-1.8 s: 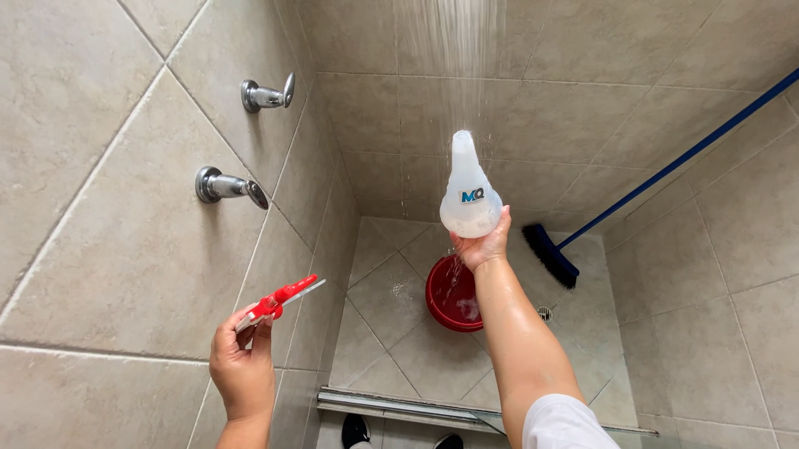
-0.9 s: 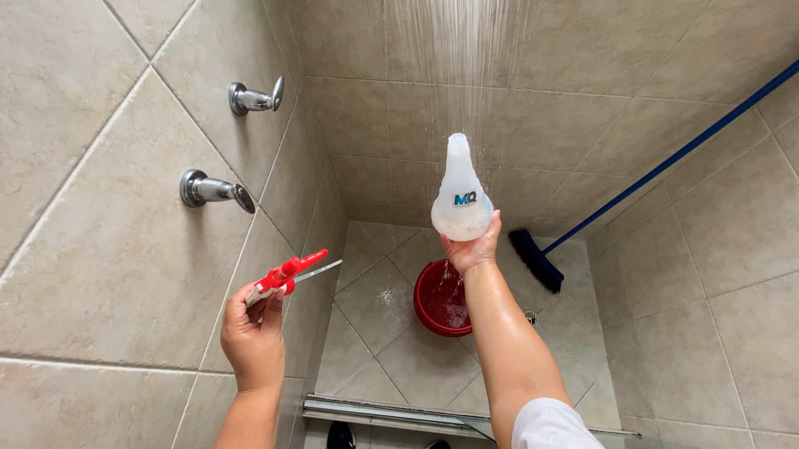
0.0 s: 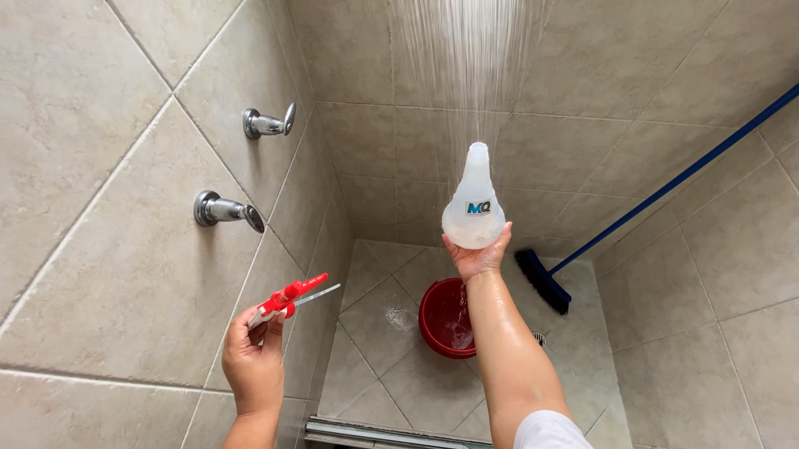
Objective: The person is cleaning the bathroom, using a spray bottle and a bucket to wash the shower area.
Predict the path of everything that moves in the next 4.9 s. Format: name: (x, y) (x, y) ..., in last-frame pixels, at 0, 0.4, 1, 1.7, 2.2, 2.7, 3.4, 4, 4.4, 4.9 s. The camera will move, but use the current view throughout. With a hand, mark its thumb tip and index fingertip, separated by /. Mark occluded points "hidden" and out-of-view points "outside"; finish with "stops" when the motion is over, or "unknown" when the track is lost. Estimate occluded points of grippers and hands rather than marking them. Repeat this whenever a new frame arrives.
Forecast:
translucent white spray bottle with MQ logo: (474, 208) (472, 207) (471, 205) (474, 199) (475, 197) (477, 196) (479, 194) (478, 193) (478, 192) (464, 202)
red and white trigger spray head: (282, 301) (283, 299) (281, 302) (279, 304) (279, 304) (281, 305) (280, 306) (280, 307) (280, 308) (246, 265)
left hand: (280, 315)/(264, 308) (282, 315)/(267, 308) (280, 317)/(265, 310) (278, 319)/(262, 312) (279, 319)/(265, 312) (279, 320)/(264, 313) (279, 323)/(264, 315) (278, 324)/(263, 315) (278, 325)/(264, 316) (256, 285)/(237, 279)

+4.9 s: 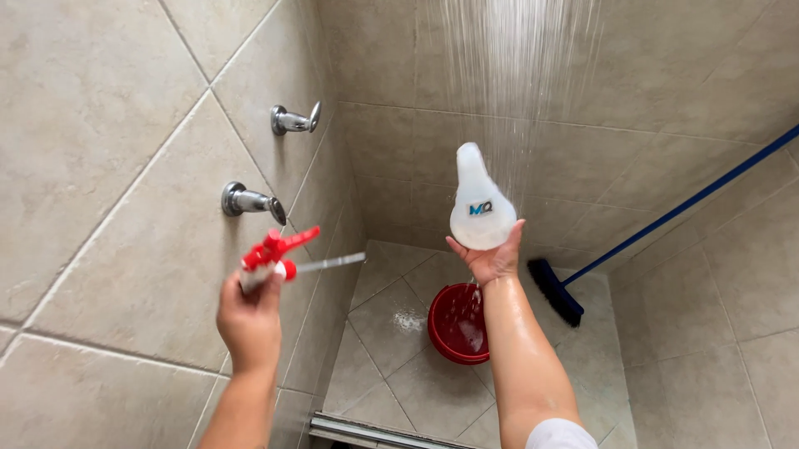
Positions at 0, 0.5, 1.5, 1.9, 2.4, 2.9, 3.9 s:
translucent white spray bottle with MQ logo: (481, 210) (439, 248) (403, 245) (410, 232) (402, 253) (391, 275) (401, 369)
red and white trigger spray head: (268, 254) (252, 206) (300, 200) (295, 190) (342, 188) (315, 206) (442, 310)
left hand: (277, 274)/(258, 268) (269, 226)/(254, 221) (318, 211)/(312, 215) (323, 207)/(310, 204) (347, 206)/(336, 181) (356, 207)/(355, 205) (440, 353)/(441, 344)
right hand: (527, 219)/(485, 201) (474, 244)/(447, 233) (436, 250)/(419, 225) (434, 257)/(455, 210) (442, 242)/(404, 238) (435, 247)/(386, 268) (424, 362)/(439, 282)

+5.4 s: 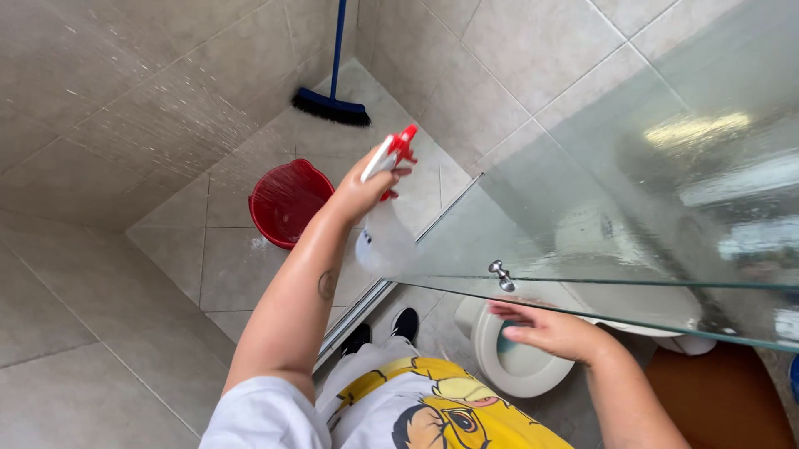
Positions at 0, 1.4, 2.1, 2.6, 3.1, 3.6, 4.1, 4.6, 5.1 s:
translucent white spray bottle with MQ logo: (383, 242) (363, 249) (364, 248) (361, 250) (360, 239) (323, 241) (326, 254) (331, 252) (354, 238)
red and white trigger spray head: (391, 153) (421, 173) (413, 172) (415, 169) (374, 164) (336, 173) (343, 167) (367, 157) (379, 149)
left hand: (396, 175)/(404, 139) (423, 192)/(428, 189) (416, 192)/(421, 169) (419, 190)/(424, 171) (374, 187)/(395, 164) (332, 193)/(353, 169) (335, 196)/(359, 170) (363, 198)/(386, 157) (384, 185)/(396, 168)
right hand: (506, 332)/(490, 302) (361, 214)/(382, 197) (358, 214)/(378, 194) (358, 220)/(373, 198) (365, 216)/(392, 186) (374, 155)/(360, 142) (384, 166)/(376, 173) (361, 221)/(344, 224) (383, 219)/(373, 221)

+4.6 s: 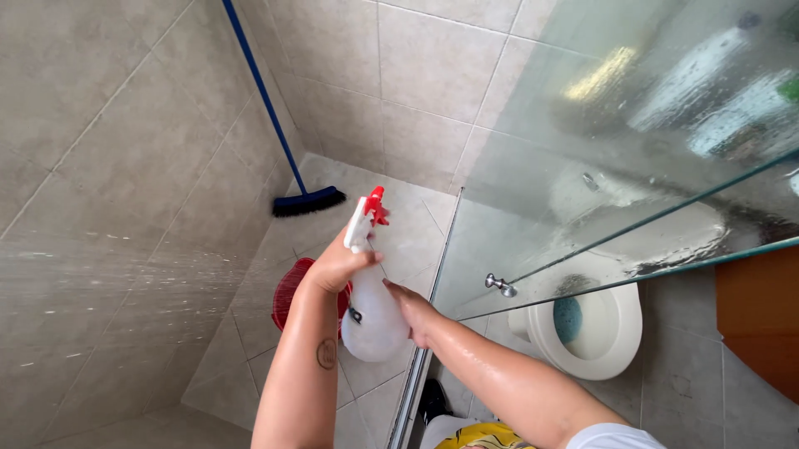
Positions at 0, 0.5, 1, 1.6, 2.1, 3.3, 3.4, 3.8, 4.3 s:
translucent white spray bottle with MQ logo: (373, 318) (389, 295) (380, 273) (383, 285) (379, 283) (379, 284) (380, 281) (381, 291) (370, 305)
red and white trigger spray head: (366, 218) (372, 207) (363, 191) (385, 209) (377, 204) (382, 207) (372, 204) (377, 206) (364, 210)
left hand: (378, 256)/(382, 210) (392, 235)/(395, 215) (381, 211)/(381, 203) (393, 229)/(397, 214) (390, 221)/(387, 211) (389, 227)/(395, 212) (388, 223)/(391, 209) (388, 219)/(387, 213) (377, 224)/(375, 221)
right hand: (387, 276)/(373, 286) (406, 265)/(398, 271) (417, 325)/(416, 336) (409, 274)/(402, 269) (404, 263)/(397, 263) (408, 266)/(405, 267) (408, 267)/(405, 265) (408, 266)/(405, 262) (405, 270)/(398, 266)

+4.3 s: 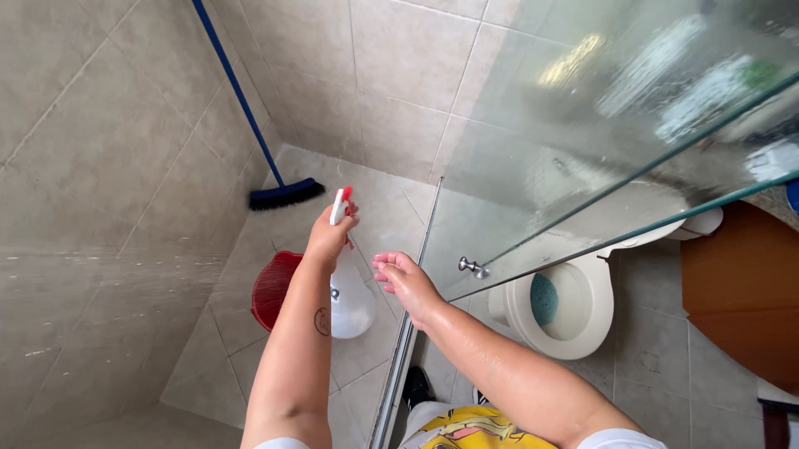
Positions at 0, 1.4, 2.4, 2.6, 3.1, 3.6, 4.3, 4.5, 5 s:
translucent white spray bottle with MQ logo: (351, 301) (374, 271) (354, 288) (348, 279) (340, 374) outside outside outside outside
red and white trigger spray head: (341, 205) (406, 190) (324, 207) (313, 200) (347, 313) (246, 442) outside outside outside
left hand: (354, 218)/(352, 216) (416, 214)/(423, 204) (339, 213)/(332, 211) (330, 207)/(323, 210) (358, 324)/(349, 316) (261, 425)/(258, 432) outside outside outside
right hand: (383, 263)/(376, 260) (386, 275)/(377, 277) (384, 285)/(377, 290) (383, 285)/(376, 290) (369, 296)/(363, 301) (315, 365)/(313, 369) (284, 426)/(282, 429) outside/(264, 447) outside

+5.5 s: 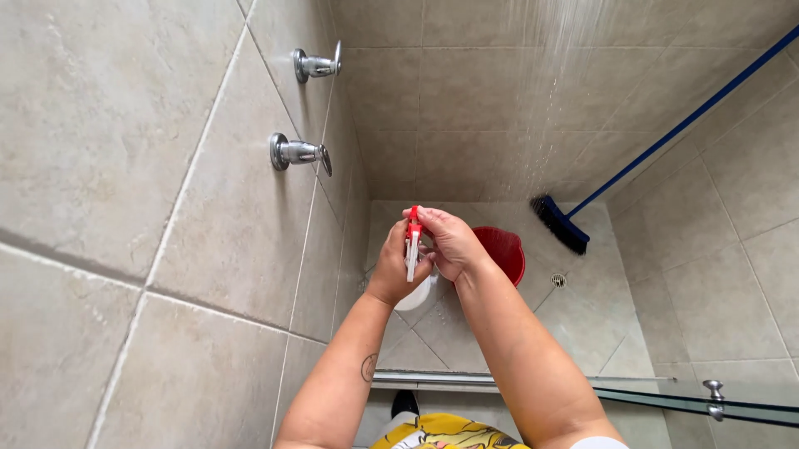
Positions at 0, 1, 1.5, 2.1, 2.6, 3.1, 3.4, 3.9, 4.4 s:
translucent white spray bottle with MQ logo: (416, 292) (411, 237) (362, 230) (404, 225) (423, 255) (433, 236) (425, 228) (426, 256) (423, 260)
red and white trigger spray head: (413, 239) (396, 177) (420, 205) (387, 151) (433, 173) (442, 146) (449, 138) (445, 175) (442, 176)
left hand: (431, 255)/(415, 216) (420, 187)/(397, 163) (427, 209)/(412, 179) (408, 159)/(397, 148) (467, 207)/(425, 144) (328, 115)/(317, 112) (347, 129)/(324, 143) (339, 134)/(321, 151) (335, 132)/(319, 150)
right hand: (420, 208)/(408, 212) (437, 192)/(431, 186) (406, 172)/(415, 179) (443, 195)/(436, 191) (409, 207)/(427, 154) (426, 170)/(427, 153) (431, 156)/(431, 144) (431, 188)/(430, 175) (425, 189)/(426, 180)

